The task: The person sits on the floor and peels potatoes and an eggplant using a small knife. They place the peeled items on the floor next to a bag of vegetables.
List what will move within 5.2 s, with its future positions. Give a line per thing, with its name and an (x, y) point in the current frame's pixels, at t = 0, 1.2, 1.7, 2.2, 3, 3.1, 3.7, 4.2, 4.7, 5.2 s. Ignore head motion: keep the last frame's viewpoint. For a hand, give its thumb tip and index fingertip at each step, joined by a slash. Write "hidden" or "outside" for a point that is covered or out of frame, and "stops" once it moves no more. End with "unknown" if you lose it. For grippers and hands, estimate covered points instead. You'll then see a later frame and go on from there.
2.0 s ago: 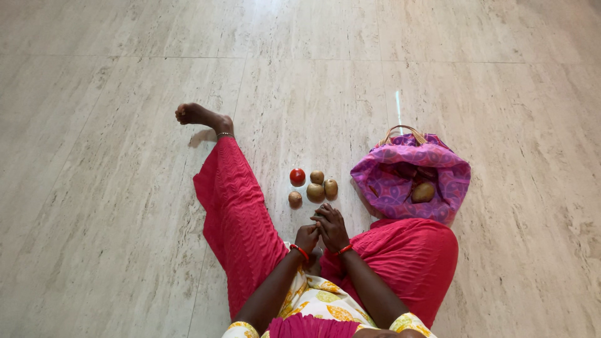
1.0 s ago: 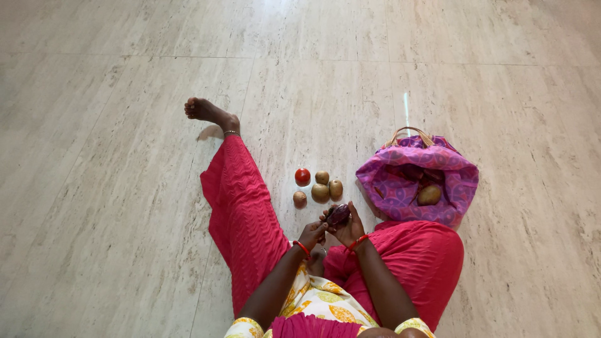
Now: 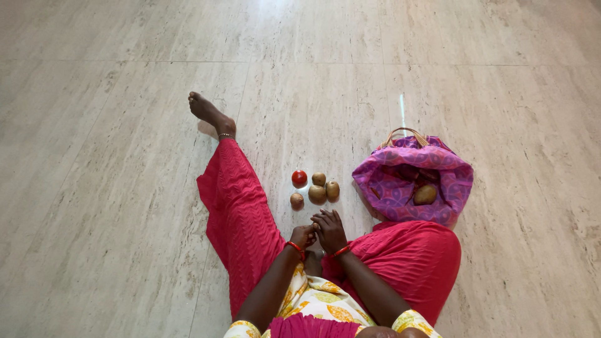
small purple eggplant with long stem: hidden (337, 223) (338, 219) (329, 213) (321, 219) (319, 220) (305, 222) (306, 218) (313, 223) (316, 223)
green checked cloth: hidden (342, 214) (338, 211) (341, 217) (328, 220) (326, 220) (316, 222) (320, 229) (336, 221) (340, 210)
left hand: (318, 220)/(318, 228) (329, 227)/(327, 237) (326, 225)/(329, 235) (323, 220)/(327, 229) (314, 216)/(315, 210) (317, 216)/(317, 213) (302, 208)/(298, 211) (300, 212)/(301, 203) (319, 214)/(313, 211) (311, 210)/(318, 209)
right hand: (316, 225)/(313, 217) (347, 201)/(337, 204) (348, 206)/(335, 207) (350, 206)/(340, 206) (317, 221)/(322, 210) (315, 224)/(320, 214) (321, 226)/(317, 211) (312, 229)/(315, 233) (332, 206)/(331, 221) (338, 204)/(337, 202)

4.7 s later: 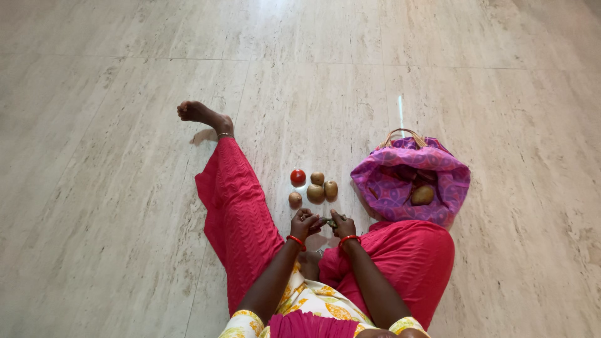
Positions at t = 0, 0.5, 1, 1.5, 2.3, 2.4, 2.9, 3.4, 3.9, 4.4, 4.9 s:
small purple eggplant with long stem: (311, 223) (314, 223) (316, 230) (306, 222) (326, 221) (328, 221) (334, 221) (323, 218) (327, 222) (335, 220) (333, 223)
green checked cloth: (333, 222) (337, 210) (325, 215) (312, 221) hidden hidden hidden hidden (327, 218) stops
left hand: (317, 214)/(311, 211) (309, 210)/(316, 209) (313, 215)/(315, 218) (302, 208)/(304, 210) (310, 218)/(314, 210) (312, 219)/(316, 211) (327, 230)/(324, 227) (320, 219)/(323, 226) (325, 224)/(328, 234) (325, 223)/(329, 232) (329, 230)/(330, 226)
right hand: (330, 206)/(329, 221) (336, 204)/(335, 202) (319, 216)/(313, 211) (311, 228)/(313, 209) (321, 219)/(321, 217) (329, 213)/(324, 216) (343, 206)/(339, 209) (322, 218)/(319, 207) (325, 215)/(324, 213) (347, 204)/(329, 209) (340, 206)/(331, 208)

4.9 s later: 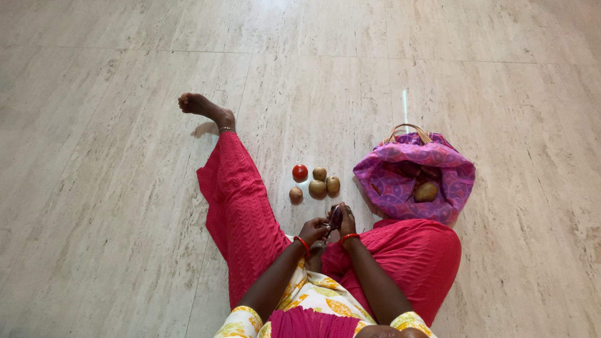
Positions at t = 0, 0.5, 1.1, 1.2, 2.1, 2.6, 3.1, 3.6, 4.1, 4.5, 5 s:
small purple eggplant with long stem: (336, 217) (326, 218) (307, 209) (307, 210) (308, 209) (309, 214) (309, 217) (313, 221) (316, 219) (318, 221) (310, 218)
green checked cloth: (328, 209) (327, 207) (320, 217) (319, 217) (330, 221) (338, 210) (330, 218) (331, 221) (344, 213) hidden hidden
left hand: (333, 223)/(334, 219) (327, 216)/(324, 210) (304, 205)/(306, 204) (304, 206)/(306, 205) (299, 206)/(303, 199) (310, 209)/(304, 205) (316, 215)/(309, 209) (323, 226)/(320, 216) (323, 229)/(322, 213) (320, 220)/(321, 204) (315, 213)/(310, 203)
right hand: (343, 200)/(334, 201) (330, 205)/(325, 198) (322, 224)/(320, 206) (322, 222)/(320, 207) (319, 219)/(328, 222) (332, 205)/(330, 202) (324, 215)/(321, 213) (324, 221)/(323, 217) (337, 209)/(336, 202) (324, 210)/(324, 201) (311, 220)/(316, 203)

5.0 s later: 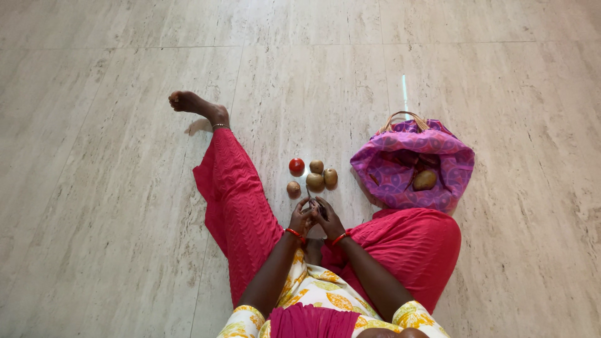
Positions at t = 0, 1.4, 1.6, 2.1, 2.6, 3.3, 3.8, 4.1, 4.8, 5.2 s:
small purple eggplant with long stem: (312, 210) (325, 207) (333, 208) (328, 205) (318, 197) (328, 205) (335, 211) (334, 210) (325, 207) (305, 205)
left hand: (316, 205)/(311, 195) (314, 201)/(313, 200) (324, 210)/(324, 210) (325, 216)/(329, 207) (321, 209)/(324, 205) (325, 212)/(328, 213) (328, 223)/(334, 219) (325, 221)/(328, 212) (327, 215)/(324, 204) (307, 200)/(301, 196)
right hand: (313, 212)/(317, 195) (328, 201)/(331, 205) (342, 194)/(341, 202) (333, 197)/(332, 188) (324, 210)/(316, 193) (321, 211)/(317, 198) (337, 193)/(332, 198) (341, 193)/(330, 198) (334, 197)/(324, 191) (318, 214)/(315, 197)

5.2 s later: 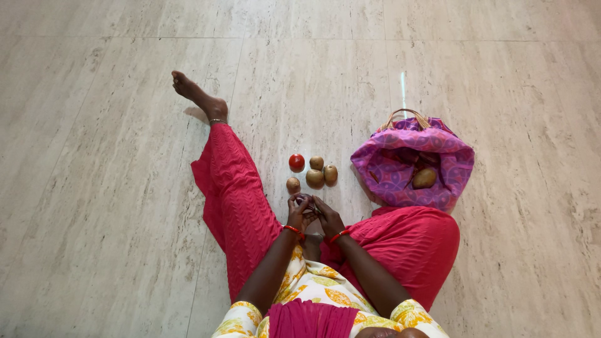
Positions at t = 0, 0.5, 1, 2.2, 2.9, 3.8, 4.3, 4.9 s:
small purple eggplant with long stem: (304, 202) (306, 208) (310, 208) (277, 156) (308, 147) stops
green checked cloth: hidden (324, 214) (330, 223) (347, 205) (342, 215) (321, 206) (332, 205) (318, 203)
left hand: (306, 197)/(300, 193) (309, 198)/(300, 199) (306, 199)/(299, 198) (286, 161)/(276, 152) (310, 154)/(315, 147) (317, 197)/(329, 200) (331, 206)/(332, 201) (312, 196)/(323, 195)
right hand: (316, 211)/(314, 194) (318, 212)/(318, 210) (321, 204)/(326, 217) (349, 197)/(347, 202) (342, 207)/(340, 213) (319, 218)/(318, 208) (332, 208)/(336, 197) (324, 210)/(317, 197)

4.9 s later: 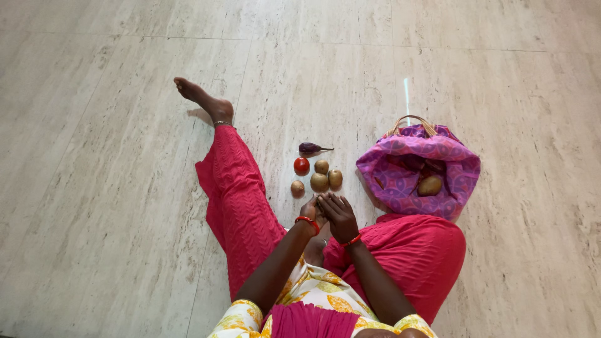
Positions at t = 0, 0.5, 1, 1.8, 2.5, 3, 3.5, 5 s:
plump purple eggplant: hidden hidden hidden hidden (394, 178) (358, 184) (336, 211) (316, 216)
left hand: (315, 194)/(325, 194) (322, 189)/(331, 191) (340, 225)/(339, 217) (347, 238)/(349, 207) (346, 235)/(351, 206) (337, 217)/(336, 195) (342, 213)/(344, 199) (315, 203)/(324, 208)
right hand: (327, 211)/(321, 197) (334, 209)/(328, 194) (412, 173)/(403, 171) (420, 176)/(423, 170) (402, 179)/(407, 182) (367, 186)/(366, 194) (348, 207)/(344, 210) (327, 214)/(319, 202)

